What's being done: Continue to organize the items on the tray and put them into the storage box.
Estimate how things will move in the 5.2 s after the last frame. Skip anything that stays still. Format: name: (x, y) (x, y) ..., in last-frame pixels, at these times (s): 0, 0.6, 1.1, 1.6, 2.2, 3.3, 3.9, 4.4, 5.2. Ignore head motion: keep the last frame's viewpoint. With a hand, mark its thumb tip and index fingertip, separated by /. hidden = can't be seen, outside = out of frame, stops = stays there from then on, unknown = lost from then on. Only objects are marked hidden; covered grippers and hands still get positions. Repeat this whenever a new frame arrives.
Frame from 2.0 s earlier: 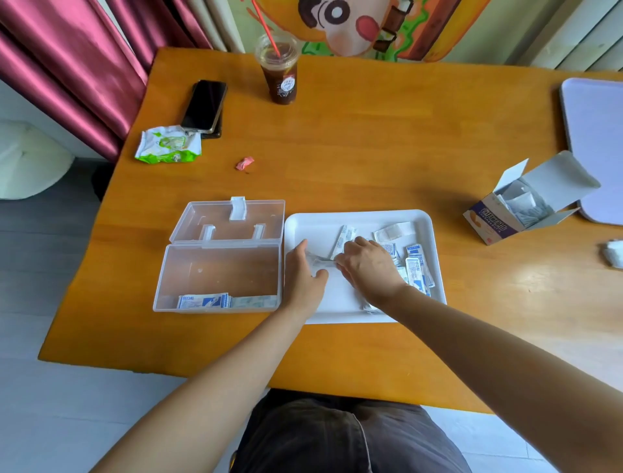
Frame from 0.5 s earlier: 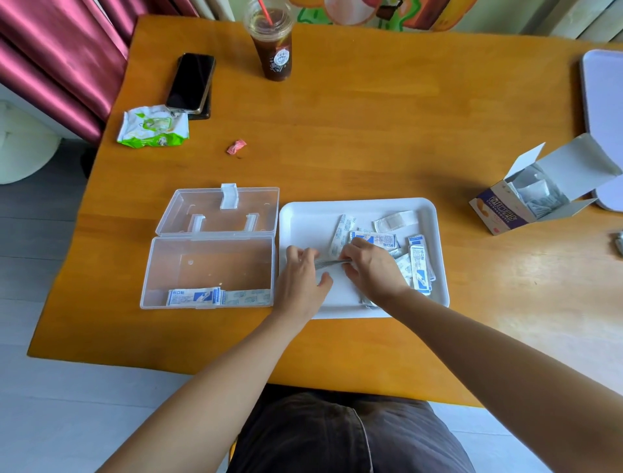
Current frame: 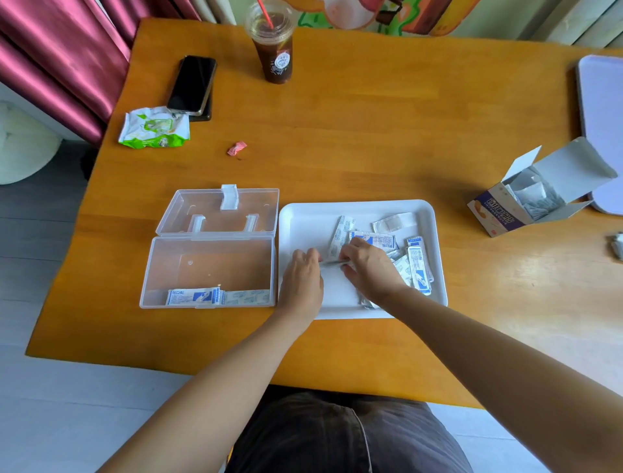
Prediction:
stack of pale green bandages: (332, 262) (275, 239) (212, 260) (237, 288) (239, 303) (201, 299) (229, 303) (243, 302) (243, 302)
left hand: (312, 267)/(316, 257) (268, 239)/(280, 228) (230, 249)/(228, 258) (239, 281)/(232, 292) (247, 291)/(251, 297) (205, 294)/(215, 291) (207, 295)/(213, 291) (205, 296)/(215, 288) (305, 231)/(317, 233)
right hand: (347, 263)/(345, 259) (288, 235)/(288, 223) (239, 248)/(246, 248) (264, 249)/(261, 235) (270, 262)/(265, 237) (209, 301)/(232, 287) (236, 293)/(247, 284) (242, 293)/(247, 284) (384, 242)/(378, 245)

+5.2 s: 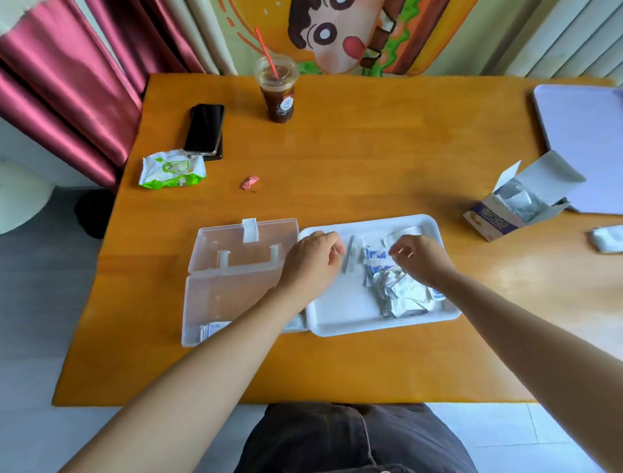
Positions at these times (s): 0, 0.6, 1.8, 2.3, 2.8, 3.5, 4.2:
stack of blue-and-white bandages: (437, 294) (437, 294) (441, 263) (400, 258) (384, 258) (346, 257) (339, 265)
left hand: (330, 250)/(340, 251) (380, 258)/(384, 239) (398, 267)/(395, 270) (413, 255)/(428, 256) (389, 258)/(406, 253) (350, 243)/(364, 248) (342, 258)/(358, 252)
right hand: (398, 254)/(392, 257) (422, 281)/(426, 242) (449, 260)/(454, 264) (436, 253)/(426, 237) (424, 261)/(429, 252) (392, 267)/(384, 254) (377, 264)/(387, 246)

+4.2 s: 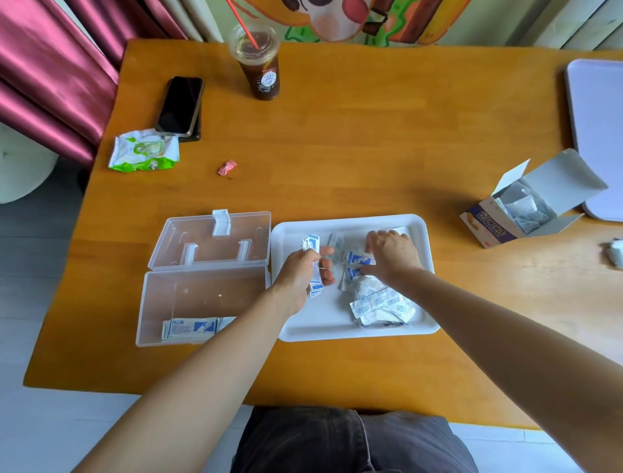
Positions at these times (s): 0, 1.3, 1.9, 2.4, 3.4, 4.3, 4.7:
stack of blue-and-white bandages: (313, 265) (325, 261) (328, 256) (333, 254) (341, 253) (334, 259) (334, 249)
left hand: (316, 259)/(334, 254) (333, 260)/(341, 256) (343, 245)/(342, 251) (339, 248)/(350, 250) (339, 223)/(355, 240) (315, 226)/(339, 235) (319, 227)/(339, 236)
right hand: (357, 266)/(370, 247) (349, 264)/(342, 267) (352, 255)/(348, 260) (345, 253)/(354, 260) (346, 253)/(354, 249) (332, 261)/(336, 259) (350, 243)/(354, 249)

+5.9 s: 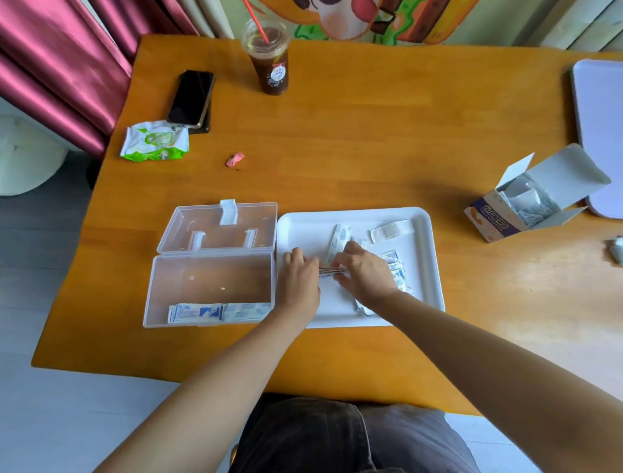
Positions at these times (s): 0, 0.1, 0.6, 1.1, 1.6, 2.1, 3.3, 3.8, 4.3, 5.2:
stack of blue-and-white bandages: (331, 271) (333, 271) (334, 269) (333, 246) (262, 235) (206, 249) (205, 297) (188, 301) (203, 296) (203, 296)
left hand: (308, 276)/(314, 262) (306, 275)/(312, 262) (311, 275)/(313, 263) (314, 246)/(316, 239) (243, 237)/(250, 215) (189, 251)/(195, 239) (157, 280)/(150, 270) (156, 281)/(148, 269) (174, 240)/(168, 225) (364, 294)/(368, 275)
right hand: (334, 271)/(334, 263) (342, 276)/(340, 262) (350, 272)/(341, 263) (344, 240)/(343, 235) (282, 240)/(270, 240) (210, 250)/(212, 249) (212, 293)/(210, 283) (191, 305)/(182, 306) (247, 244)/(228, 251) (387, 302)/(393, 286)

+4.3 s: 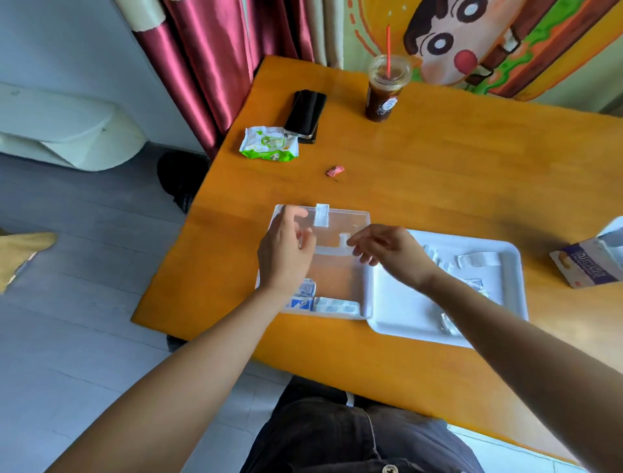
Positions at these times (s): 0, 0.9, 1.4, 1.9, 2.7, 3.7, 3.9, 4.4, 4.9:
bunch of pale wrapped bandages: hidden (468, 300) (497, 294) (475, 308) (511, 279) (529, 285) (533, 287) (517, 288) (494, 275)
single blue-and-white bandage: hidden hidden hidden hidden (480, 285) (460, 269) (477, 269) (535, 271) (535, 271)
left hand: (305, 228)/(303, 214) (450, 314)/(455, 297) (456, 306)/(463, 289) (459, 304)/(461, 290) (478, 288)/(481, 286) (434, 265)/(461, 266) (452, 266)/(478, 265) (507, 267)/(521, 259) (432, 268)/(416, 252)
right hand: (367, 244)/(351, 247) (472, 326)/(479, 312) (511, 296)/(515, 295) (487, 313)/(483, 306) (512, 286)/(516, 291) (535, 289)/(527, 289) (540, 290)/(531, 290) (526, 287)/(528, 290) (503, 280)/(500, 288)

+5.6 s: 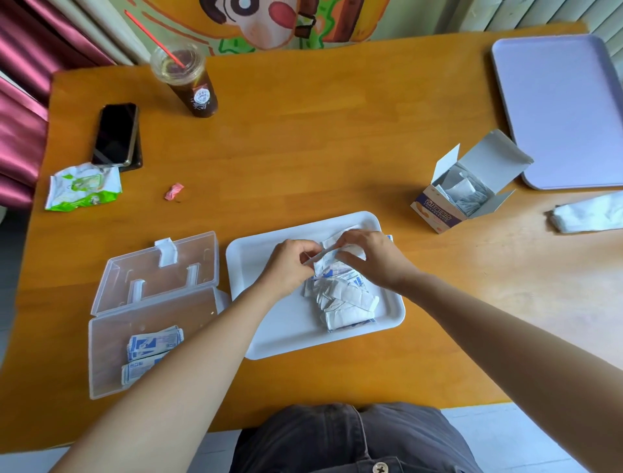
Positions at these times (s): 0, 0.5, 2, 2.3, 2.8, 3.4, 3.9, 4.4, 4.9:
bunch of pale wrapped bandages: (339, 253) (373, 256) (404, 247) (390, 271) (390, 273) (370, 280) (360, 266) (371, 261) (411, 243)
single blue-and-white bandage: hidden hidden hidden hidden (355, 302) (350, 290) (340, 275) (343, 266) (354, 240)
left hand: (320, 271)/(329, 263) (335, 291)/(340, 268) (364, 244)/(357, 237) (356, 296)/(348, 288) (346, 300)/(340, 292) (330, 285)/(336, 281) (338, 264)/(352, 266) (352, 262)/(356, 262) (349, 250)/(350, 249)
right hand: (338, 252)/(334, 249) (376, 259)/(390, 272) (408, 259)/(406, 267) (393, 274)/(396, 284) (390, 276)/(390, 284) (362, 284)/(357, 290) (357, 272)/(351, 276) (365, 265)/(360, 269) (405, 247)/(402, 249)

